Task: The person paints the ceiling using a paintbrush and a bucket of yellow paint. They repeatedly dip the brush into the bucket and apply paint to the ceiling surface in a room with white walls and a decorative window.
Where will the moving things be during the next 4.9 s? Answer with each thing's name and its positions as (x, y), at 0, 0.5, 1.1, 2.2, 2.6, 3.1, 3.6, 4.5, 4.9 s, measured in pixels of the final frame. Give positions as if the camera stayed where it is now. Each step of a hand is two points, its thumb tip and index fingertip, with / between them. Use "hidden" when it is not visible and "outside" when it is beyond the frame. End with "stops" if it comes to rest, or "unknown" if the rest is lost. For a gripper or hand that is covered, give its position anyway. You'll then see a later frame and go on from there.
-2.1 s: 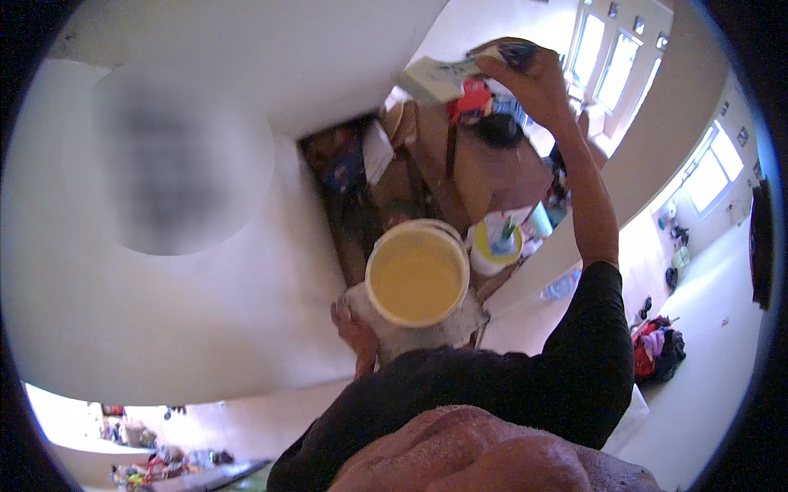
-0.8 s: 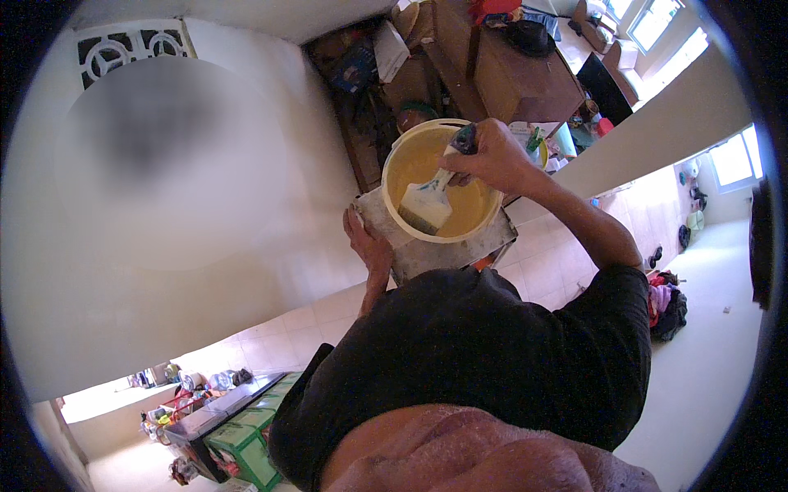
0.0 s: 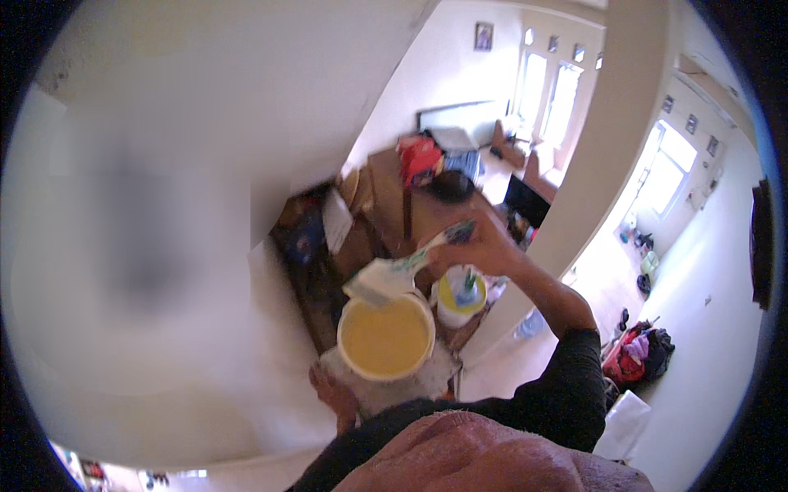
wide paintbrush: (400, 271) outside hidden outside outside outside outside outside (434, 34)
right hand: (435, 247)/(432, 238) outside outside outside outside outside outside outside (441, 41)/(444, 32)

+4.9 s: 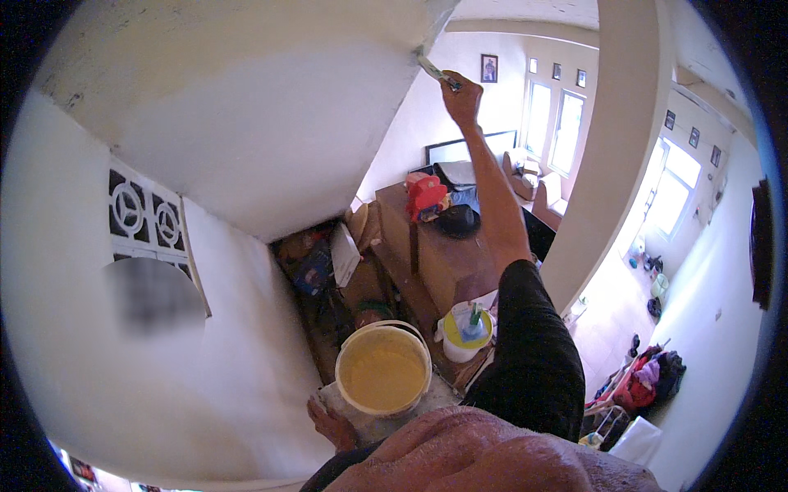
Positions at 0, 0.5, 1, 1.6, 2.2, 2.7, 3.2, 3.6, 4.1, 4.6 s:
wide paintbrush: (435, 71) (460, 18) (383, 360) (383, 365) (393, 359) (384, 358) (404, 335) (394, 364) (400, 345) (394, 335)
left hand: (329, 407)/(312, 395) (336, 407)/(319, 397) (335, 407)/(318, 393) (333, 410)/(317, 399) (328, 373)/(324, 361) (338, 372)/(340, 360) (346, 368)/(345, 364) (350, 359)/(349, 361) (343, 365)/(341, 367) (345, 376)/(338, 372)
right hand: (442, 78)/(445, 70) (497, 41)/(494, 30) (380, 355)/(394, 339) (376, 357)/(382, 339) (395, 354)/(401, 342) (398, 337)/(399, 334) (427, 335)/(421, 321) (409, 342)/(413, 339) (415, 342)/(417, 330) (408, 336)/(410, 324)

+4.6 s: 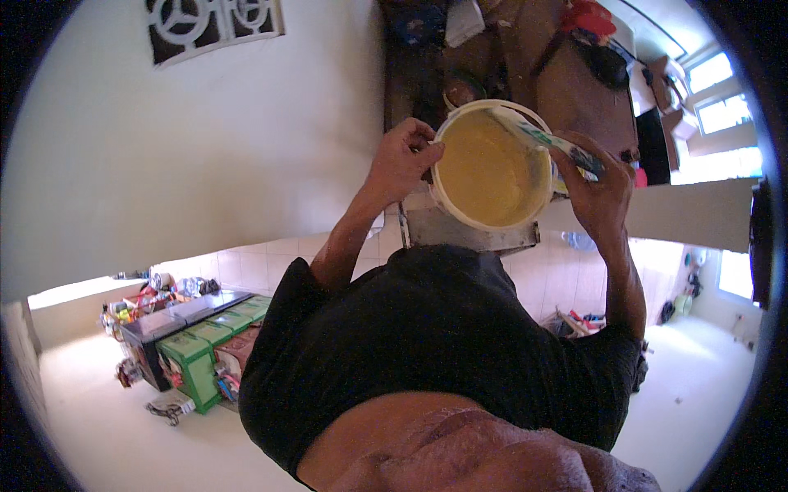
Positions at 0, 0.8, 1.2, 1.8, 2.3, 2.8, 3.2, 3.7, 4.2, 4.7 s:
wide paintbrush: (538, 135) (509, 148) (496, 166) (481, 169) (485, 129) (489, 165) (488, 166) (505, 171) (520, 175) (514, 158)
white bucket of yellow paint: (491, 167) (468, 175) (453, 177) (464, 179) (461, 179) (459, 180) (459, 180) (467, 177) (471, 186) (459, 190)
left hand: (440, 147)/(431, 138) (417, 186)/(406, 176) (406, 201)/(395, 194) (424, 199)/(405, 193) (412, 204)/(402, 193) (413, 200)/(404, 195) (409, 197)/(399, 185) (416, 179)/(412, 174) (422, 185)/(413, 187) (407, 204)/(401, 202)
right hand: (556, 149)/(564, 136) (547, 125)/(544, 125) (529, 127)/(528, 131) (508, 129)/(507, 130) (518, 136)/(522, 124) (528, 127)/(527, 135) (531, 140)/(529, 149) (547, 161)/(542, 156) (569, 159)/(565, 158) (567, 133)/(563, 129)

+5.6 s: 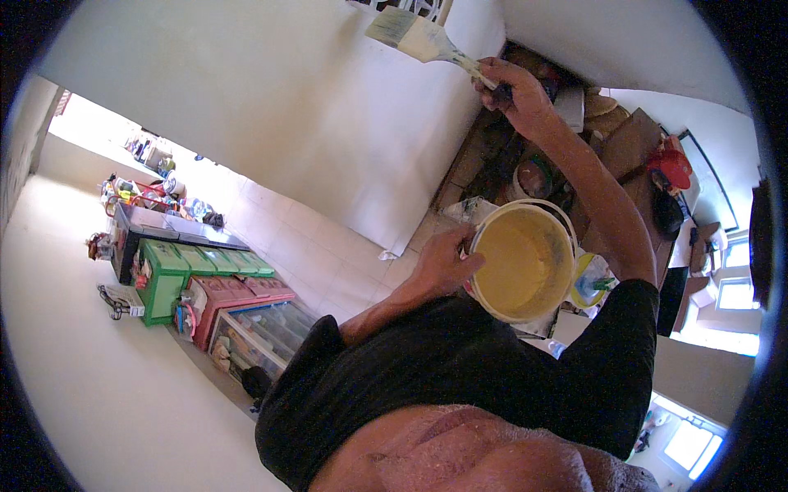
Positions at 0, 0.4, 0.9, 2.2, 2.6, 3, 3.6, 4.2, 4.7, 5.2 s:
wide paintbrush: (438, 47) (400, 43) (409, 61) (425, 103) (436, 22) (435, 108) (433, 100) (436, 69) (421, 54) (420, 152)
left hand: (479, 256)/(469, 246) (473, 260)/(468, 244) (472, 260)/(470, 243) (466, 263)/(459, 255) (462, 264)/(456, 257) (462, 263)/(458, 255) (466, 263)/(460, 255) (467, 262)/(458, 255) (469, 262)/(467, 249) (470, 260)/(470, 247)
right hand: (487, 69)/(474, 74) (437, 64)/(429, 74) (441, 72)/(444, 87) (444, 114)/(448, 117) (460, 59)/(461, 59) (453, 117)/(454, 112) (453, 115)/(453, 114) (455, 88)/(453, 90) (460, 75)/(450, 65) (447, 159)/(448, 156)

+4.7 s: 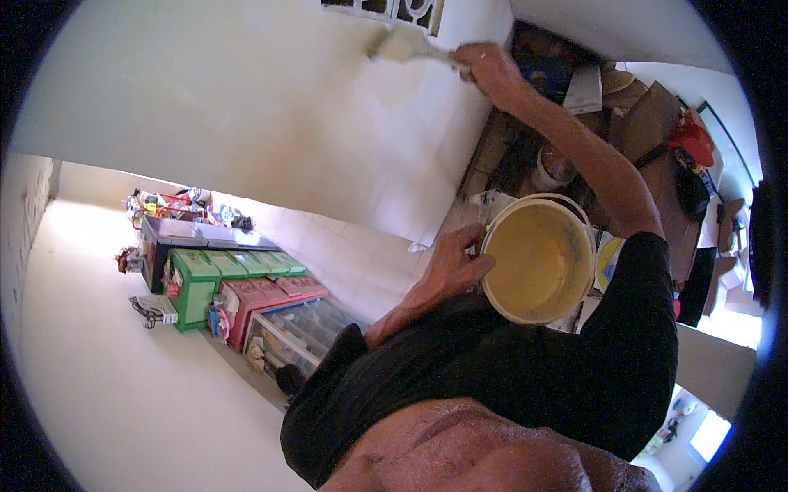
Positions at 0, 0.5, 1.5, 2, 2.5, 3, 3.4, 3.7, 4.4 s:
wide paintbrush: (415, 48) (433, 145) (405, 85) (575, 113) (573, 150) (587, 146) (608, 149) (740, 223) hidden
white bucket of yellow paint: (537, 261) (536, 261) (525, 258) (532, 259) (530, 258) (538, 264) (549, 272) (630, 290) (664, 377)
left hand: (485, 259)/(483, 246) (485, 258)/(485, 244) (474, 253)/(463, 248) (487, 256)/(476, 250) (471, 216)/(467, 202) (485, 217)/(488, 210) (476, 214)/(491, 213) (497, 225)/(470, 200) (494, 225)/(478, 191)
right hand: (459, 64)/(448, 55) (461, 150)/(461, 147) (434, 93)/(444, 103) (590, 161)/(594, 160) (573, 211)/(585, 199) (573, 225)/(588, 220) (582, 242)/(604, 239) (699, 277)/(698, 277) (706, 365)/(706, 372)

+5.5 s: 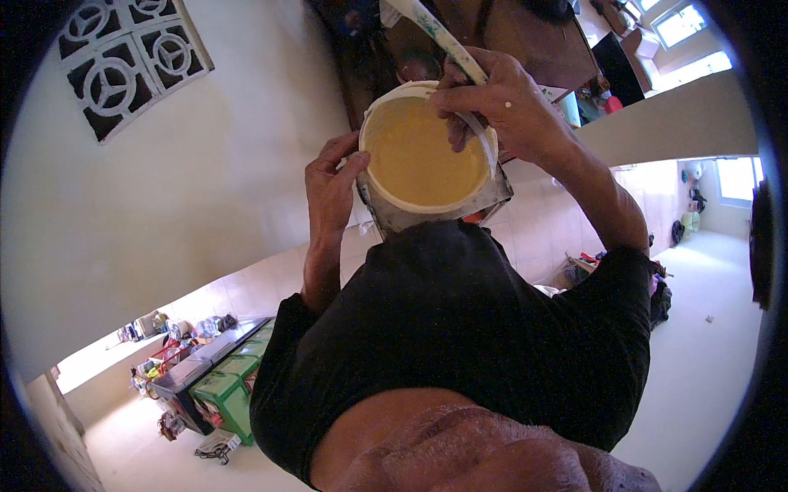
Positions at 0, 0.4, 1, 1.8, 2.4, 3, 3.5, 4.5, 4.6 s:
wide paintbrush: (431, 27) (442, 39) (445, 136) (427, 133) (427, 115) (431, 172) (441, 114) (456, 110) (461, 104)
left hand: (364, 159)/(364, 138) (365, 163)/(365, 140) (357, 156)/(339, 148) (355, 155)/(329, 145) (369, 155)/(372, 130) (363, 157)/(367, 131) stops
right hand: (438, 103)/(443, 97) (469, 80)/(481, 68) (481, 136)/(484, 115) (442, 118)/(453, 104) (483, 138)/(471, 111) (473, 154)/(478, 156) (491, 141)/(483, 117) (505, 134)/(511, 114) (531, 111)/(533, 101)

